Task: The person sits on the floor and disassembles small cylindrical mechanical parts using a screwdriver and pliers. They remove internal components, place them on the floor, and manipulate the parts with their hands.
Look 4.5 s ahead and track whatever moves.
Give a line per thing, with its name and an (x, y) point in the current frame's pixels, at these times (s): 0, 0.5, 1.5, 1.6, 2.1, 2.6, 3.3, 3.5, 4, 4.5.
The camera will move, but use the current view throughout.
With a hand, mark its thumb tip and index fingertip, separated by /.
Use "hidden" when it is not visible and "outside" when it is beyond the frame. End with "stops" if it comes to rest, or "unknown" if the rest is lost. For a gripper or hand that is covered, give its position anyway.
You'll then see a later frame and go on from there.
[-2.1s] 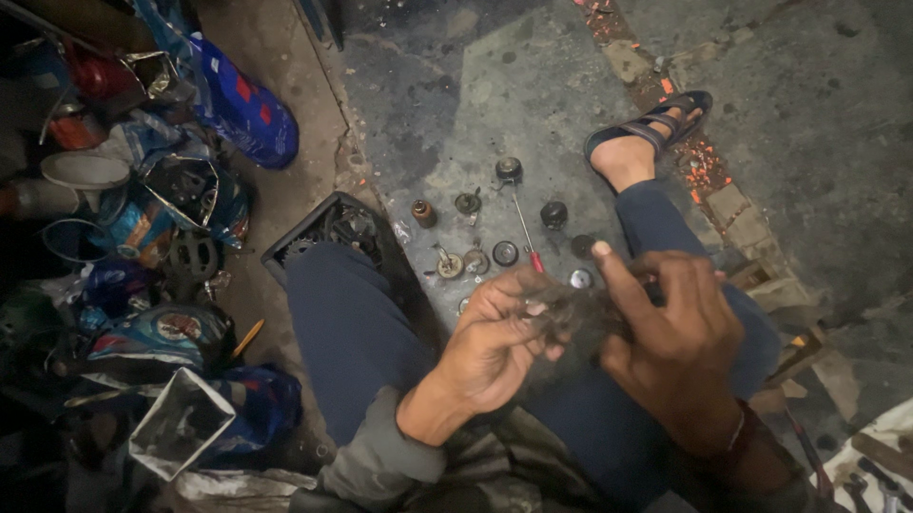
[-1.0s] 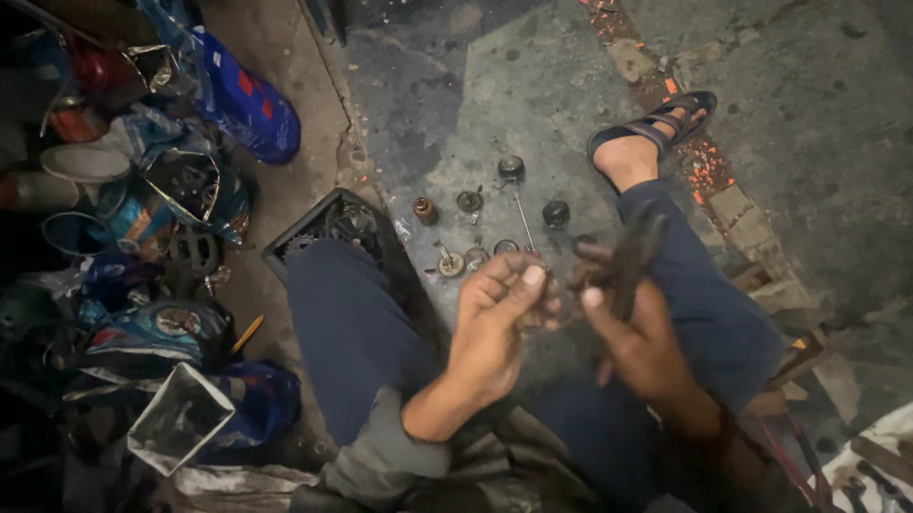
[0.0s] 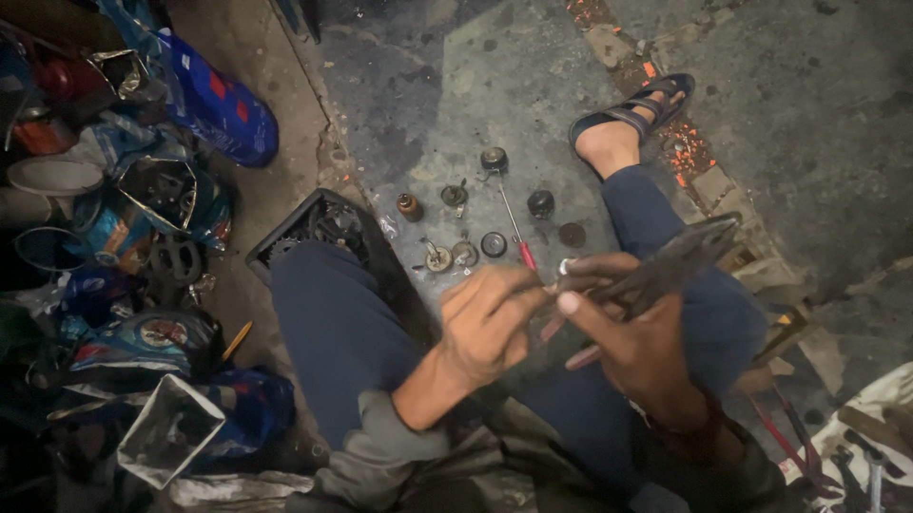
metal pliers with worn red handles: (659, 276) (656, 273) (664, 276) (661, 286) (663, 255) (642, 258) (633, 251) (554, 305) (558, 293) (550, 317)
small cylindrical metal part: (551, 291) (554, 292) (544, 289) (541, 294) (544, 285) (549, 295) (524, 281) (514, 291) (511, 284) (500, 317)
left hand: (532, 307)/(539, 287) (546, 314)/(552, 286) (524, 293)/(534, 270) (525, 299)/(528, 264) (529, 301)/(534, 278) (551, 312)/(542, 297) (525, 286)/(516, 278) (513, 281)/(512, 271) (504, 287)/(503, 278) (501, 301)/(501, 298)
right hand: (570, 300)/(570, 268) (573, 301)/(578, 256) (565, 305)/(608, 245) (559, 305)/(603, 245) (580, 299)/(608, 227) (570, 309)/(590, 234) (612, 260)/(602, 251) (553, 307)/(538, 306) (581, 312)/(582, 248) (583, 311)/(571, 266)

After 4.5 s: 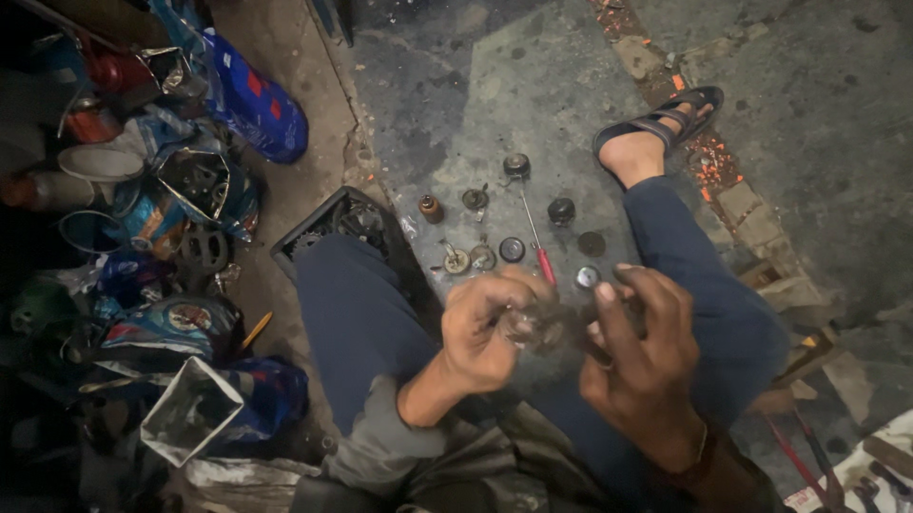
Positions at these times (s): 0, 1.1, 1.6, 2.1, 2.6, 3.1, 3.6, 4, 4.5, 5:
metal pliers with worn red handles: (573, 328) (573, 330) (573, 332) (576, 332) (570, 318) (571, 319) (566, 295) (565, 290) (564, 299) (567, 303)
small cylindrical metal part: (525, 323) (523, 327) (523, 329) (524, 329) (519, 311) (526, 307) (529, 293) (529, 289) (534, 293) (540, 294)
left hand: (526, 308)/(527, 305) (526, 306)/(525, 306) (524, 308)/(526, 309) (520, 304)/(525, 307) (515, 309)/(523, 295) (527, 309)/(531, 296) (532, 271)/(525, 264) (531, 269)/(524, 260) (535, 273)/(528, 266) (539, 274)/(531, 264)
right hand: (606, 325)/(599, 279) (609, 328)/(605, 280) (603, 326)/(603, 278) (606, 333)/(603, 281) (595, 327)/(597, 270) (589, 338)/(594, 289) (559, 368)/(547, 309) (564, 367)/(536, 308) (561, 368)/(542, 328) (559, 362)/(552, 315)

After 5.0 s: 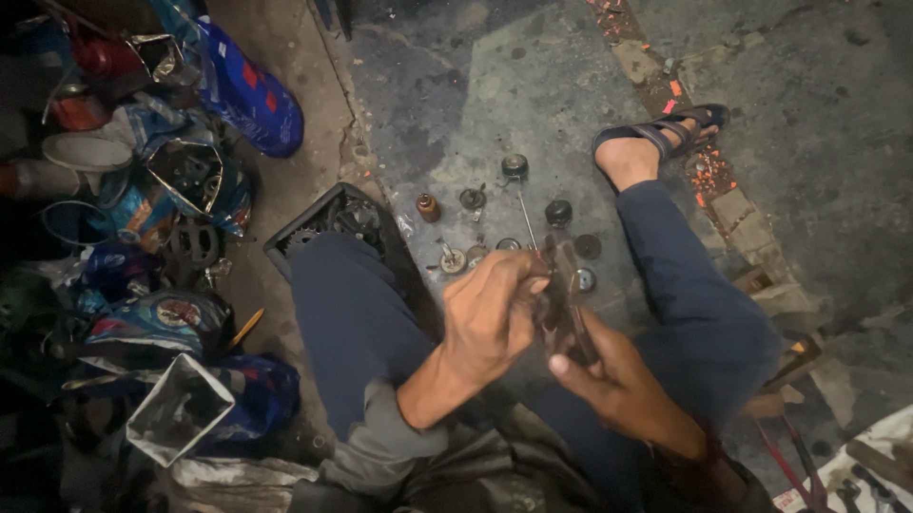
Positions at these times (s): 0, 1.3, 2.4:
metal pliers with worn red handles: (562, 302) (556, 318) (549, 317)
left hand: (538, 273)/(531, 263) (549, 291)/(545, 260) (520, 286)/(523, 276)
right hand: (554, 361)/(546, 314) (545, 343)/(542, 344) (543, 346)/(553, 298)

